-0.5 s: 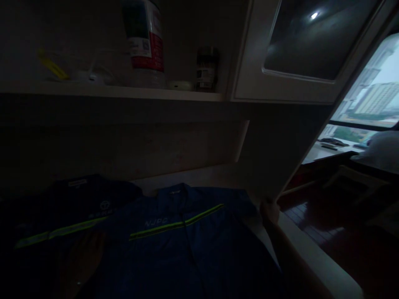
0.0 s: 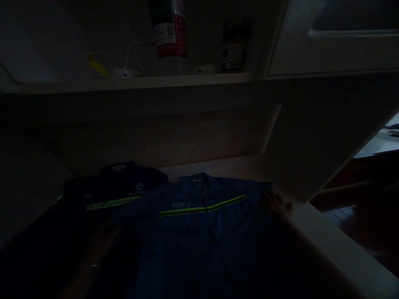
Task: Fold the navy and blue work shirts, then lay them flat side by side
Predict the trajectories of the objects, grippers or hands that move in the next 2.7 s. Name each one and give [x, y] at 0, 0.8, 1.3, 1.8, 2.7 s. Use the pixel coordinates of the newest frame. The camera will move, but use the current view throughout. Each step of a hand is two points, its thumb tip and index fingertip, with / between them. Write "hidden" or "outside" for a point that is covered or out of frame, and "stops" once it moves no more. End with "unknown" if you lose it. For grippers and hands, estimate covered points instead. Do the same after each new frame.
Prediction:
blue work shirt with neon stripe: [209, 237] [212, 241] [216, 248] [212, 236] [210, 233]
left hand: [118, 228]/[115, 228] [129, 227]/[128, 226] [187, 224]/[188, 211] [179, 228]/[177, 212] [177, 227]/[177, 214]
right hand: [265, 201]/[264, 193] [279, 216]/[280, 224] unknown

